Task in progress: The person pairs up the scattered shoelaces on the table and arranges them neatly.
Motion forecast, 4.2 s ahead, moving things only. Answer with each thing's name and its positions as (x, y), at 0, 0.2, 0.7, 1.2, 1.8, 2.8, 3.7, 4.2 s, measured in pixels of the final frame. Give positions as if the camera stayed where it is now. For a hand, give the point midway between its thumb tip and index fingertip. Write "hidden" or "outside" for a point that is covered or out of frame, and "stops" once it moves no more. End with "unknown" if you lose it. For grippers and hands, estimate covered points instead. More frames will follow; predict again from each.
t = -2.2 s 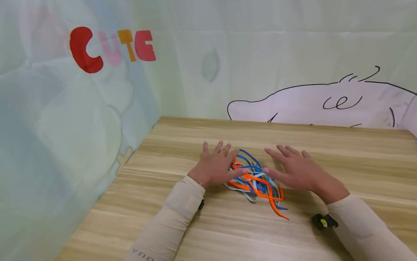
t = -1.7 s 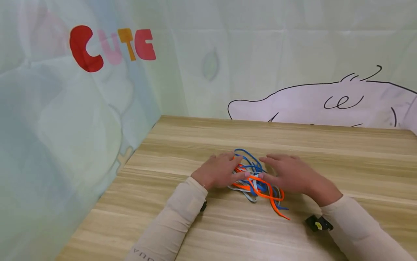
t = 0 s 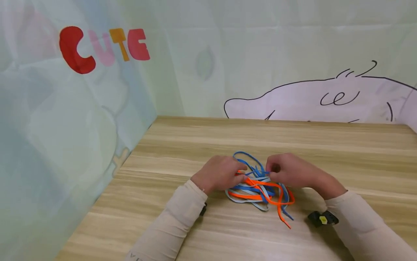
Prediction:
blue shoelace: (255, 178) (256, 175) (249, 163) (248, 156) (248, 143) (253, 129) (262, 121) (264, 122)
left hand: (237, 175) (235, 176) (233, 172) (235, 164) (225, 152) (212, 137) (208, 124) (208, 123)
right hand: (260, 175) (259, 172) (263, 161) (273, 147) (287, 134) (300, 125) (308, 121) (309, 123)

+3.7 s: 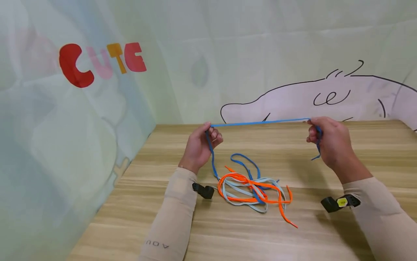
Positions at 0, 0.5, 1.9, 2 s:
blue shoelace: (254, 123) (256, 124) (266, 131) (266, 131)
left hand: (202, 128) (203, 128) (211, 131) (211, 133)
right hand: (299, 121) (300, 123) (309, 127) (308, 128)

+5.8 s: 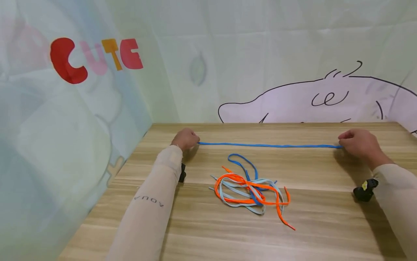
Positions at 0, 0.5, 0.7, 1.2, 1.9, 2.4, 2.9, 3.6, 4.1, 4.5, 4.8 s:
blue shoelace: (241, 161) (241, 161) (241, 161) (241, 161) (241, 161) (241, 161) (243, 161) (246, 160) (250, 155) (253, 153) (256, 152)
left hand: (187, 140) (190, 139) (190, 139) (198, 139) (217, 146) (227, 153) (229, 159) (229, 160) (238, 154) (244, 153) (248, 153)
right hand: (330, 140) (326, 138) (321, 137) (307, 133) (287, 138) (276, 144) (270, 148) (268, 150) (264, 152) (260, 153) (257, 154)

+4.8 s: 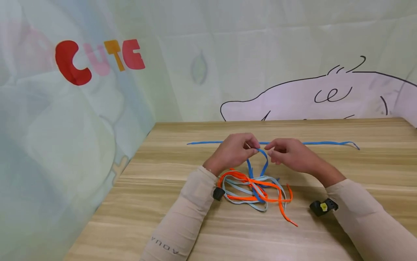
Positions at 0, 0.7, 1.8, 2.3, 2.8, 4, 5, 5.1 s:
blue shoelace: (257, 150) (261, 146) (263, 140) (260, 139) (256, 136) (255, 130) (254, 126) (253, 125)
left hand: (249, 151) (253, 145) (247, 144) (237, 141) (231, 139) (223, 134) (215, 128) (213, 127)
right hand: (258, 152) (257, 155) (265, 141) (268, 137) (271, 133) (281, 125) (289, 121) (288, 120)

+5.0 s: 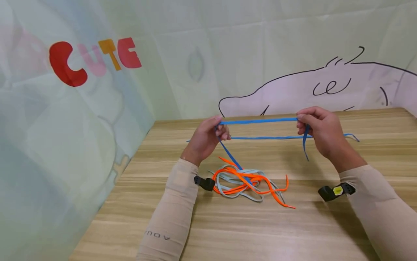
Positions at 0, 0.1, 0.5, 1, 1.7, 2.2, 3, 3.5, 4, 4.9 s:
blue shoelace: (251, 122) (251, 121) (251, 120) (256, 118) (259, 120) (260, 119) (265, 120) (266, 121) (267, 121) (267, 128)
left hand: (213, 125) (211, 124) (204, 121) (201, 119) (192, 119) (187, 118) (187, 119) (187, 119) (189, 122) (185, 121)
right hand: (287, 115) (286, 115) (287, 115) (293, 112) (302, 114) (309, 114) (317, 115) (323, 115) (329, 116) (326, 117)

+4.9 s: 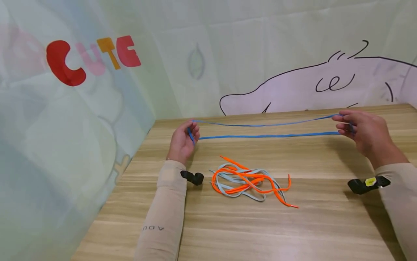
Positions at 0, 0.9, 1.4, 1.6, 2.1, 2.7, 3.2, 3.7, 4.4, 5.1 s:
blue shoelace: (268, 125) (268, 130) (269, 133) stops
left hand: (185, 120) (188, 126) (188, 127) (188, 129) (184, 130) (180, 128) (179, 126) (190, 129) (205, 136) (224, 142)
right hand: (330, 113) (320, 119) (322, 121) (320, 123) (328, 121) (337, 117) (331, 121) (311, 126) (290, 133) (275, 139)

